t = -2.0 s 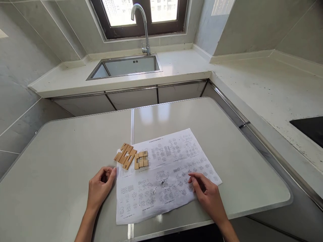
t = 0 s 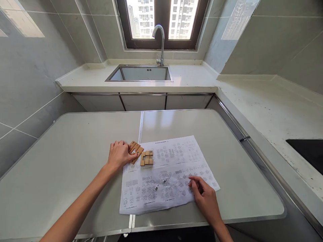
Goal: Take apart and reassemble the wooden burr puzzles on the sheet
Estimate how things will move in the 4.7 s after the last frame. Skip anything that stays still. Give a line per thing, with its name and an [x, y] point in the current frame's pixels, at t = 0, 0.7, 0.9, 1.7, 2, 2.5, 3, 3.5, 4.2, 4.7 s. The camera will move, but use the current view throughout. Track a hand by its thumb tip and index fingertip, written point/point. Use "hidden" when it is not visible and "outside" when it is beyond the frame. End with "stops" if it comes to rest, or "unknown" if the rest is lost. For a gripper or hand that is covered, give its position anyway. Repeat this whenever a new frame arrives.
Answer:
dark wooden flat-slat burr puzzle: [135, 151] [132, 155] [132, 155] [172, 174] [176, 176] [181, 180] [179, 180] [172, 174] [174, 172] [171, 167]
light wooden block burr puzzle: [147, 159] [147, 159] [147, 159] [147, 159] [145, 158] [141, 158] [132, 157] stops
left hand: [137, 153]/[130, 154] [132, 158]/[126, 157] [133, 158]/[126, 156] [173, 175]/[170, 165] [163, 163]/[163, 156] [147, 160]/[148, 154] [159, 168]/[159, 168] [168, 170]/[161, 175] [166, 181]/[160, 192] [158, 165]/[155, 172]
right hand: [192, 181]/[189, 181] [192, 181]/[189, 181] [192, 181]/[189, 181] [177, 162]/[169, 159] [184, 165]/[177, 162] [188, 168]/[181, 166] [185, 167]/[178, 165] [178, 163]/[171, 160] [180, 159]/[178, 158] [169, 164]/[168, 168]

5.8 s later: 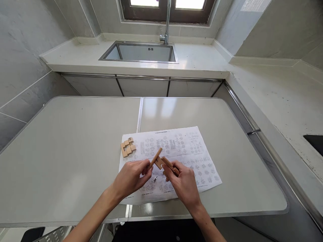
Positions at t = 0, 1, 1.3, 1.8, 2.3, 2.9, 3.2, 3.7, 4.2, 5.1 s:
dark wooden flat-slat burr puzzle: [159, 161] [160, 162] [160, 164] [164, 163] [165, 169] [160, 152] [162, 153] [164, 158] stops
left hand: [150, 169]/[148, 175] [150, 168]/[148, 174] [152, 171]/[150, 177] [157, 174]/[158, 170] [157, 164]/[160, 160] [159, 144]/[163, 150] [162, 147]/[166, 152] [164, 151]/[165, 158] [163, 150]/[164, 157] [163, 149]/[162, 156]
right hand: [164, 163]/[163, 173] [170, 164]/[166, 163] [167, 164]/[164, 166] [170, 163]/[166, 164] [168, 164]/[166, 172] [186, 156]/[177, 161] [188, 155]/[177, 156] [184, 160]/[182, 165] [178, 160]/[177, 156] [178, 162]/[174, 161]

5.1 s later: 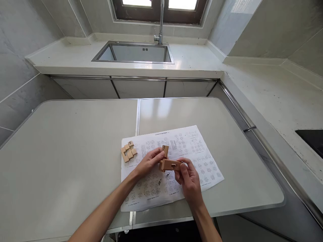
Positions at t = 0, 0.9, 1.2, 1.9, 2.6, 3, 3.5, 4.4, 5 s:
dark wooden flat-slat burr puzzle: [167, 163] [165, 163] [166, 162] [160, 164] [167, 163] [183, 147] [195, 132] stops
left hand: [166, 152]/[165, 159] [166, 154]/[165, 160] [164, 151]/[172, 147] [155, 148]/[165, 151] [170, 167]/[171, 152] [170, 161]/[170, 141] [171, 160]/[172, 151] [173, 162]/[174, 156] [166, 167]/[170, 166]
right hand: [182, 164]/[177, 163] [175, 164]/[171, 163] [177, 161]/[173, 162] [167, 164]/[164, 165] [175, 163]/[170, 163] [190, 148]/[189, 149] [200, 132]/[200, 134] [190, 162]/[187, 161] [185, 168]/[182, 168]

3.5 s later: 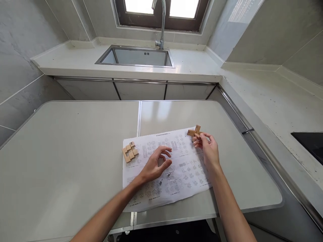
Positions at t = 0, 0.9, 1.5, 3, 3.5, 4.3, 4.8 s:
left hand: [172, 160]/[173, 151] [175, 162]/[175, 156] [168, 167]/[171, 167] [136, 154]/[130, 141] stops
right hand: [200, 133]/[201, 135] [191, 162]/[188, 162] [186, 168]/[183, 169] stops

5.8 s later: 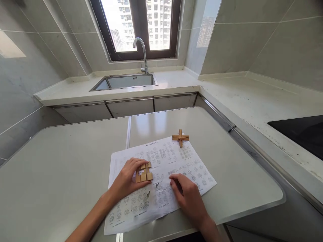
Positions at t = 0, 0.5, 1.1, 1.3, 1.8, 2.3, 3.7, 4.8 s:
light wooden block burr puzzle: [144, 173] [159, 178] [157, 176] [157, 176] [149, 165] [147, 166] [148, 169] [147, 166]
left hand: [150, 182]/[149, 163] [163, 188]/[164, 167] [153, 186]/[151, 163] [153, 184]/[150, 162] [152, 174]/[148, 157] [152, 176]/[148, 159] [153, 181]/[150, 162] [152, 176]/[148, 160]
right hand: [172, 180]/[168, 181] [173, 180]/[168, 181] [164, 189]/[164, 180] [164, 184]/[165, 182] [154, 163]/[150, 160] [153, 165]/[152, 163] [152, 163]/[152, 166] [157, 159]/[157, 161]

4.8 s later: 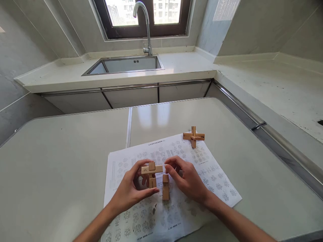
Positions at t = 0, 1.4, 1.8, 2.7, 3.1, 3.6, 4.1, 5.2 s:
light wooden block burr puzzle: [152, 173] [152, 175] [154, 180] [160, 188] [161, 189] [157, 186] [155, 180] [178, 146]
left hand: [159, 189]/[153, 164] [157, 191]/[149, 165] [160, 198]/[153, 168] [163, 209]/[162, 175] [164, 209]/[165, 178] [163, 205]/[158, 173] [162, 199]/[155, 169] [160, 188]/[154, 162]
right hand: [166, 166]/[165, 167] [165, 178]/[159, 175] [163, 188]/[158, 178] [161, 197]/[159, 179] [159, 200]/[157, 179] [162, 188]/[156, 178] [162, 176]/[163, 184] [180, 150]/[178, 156]

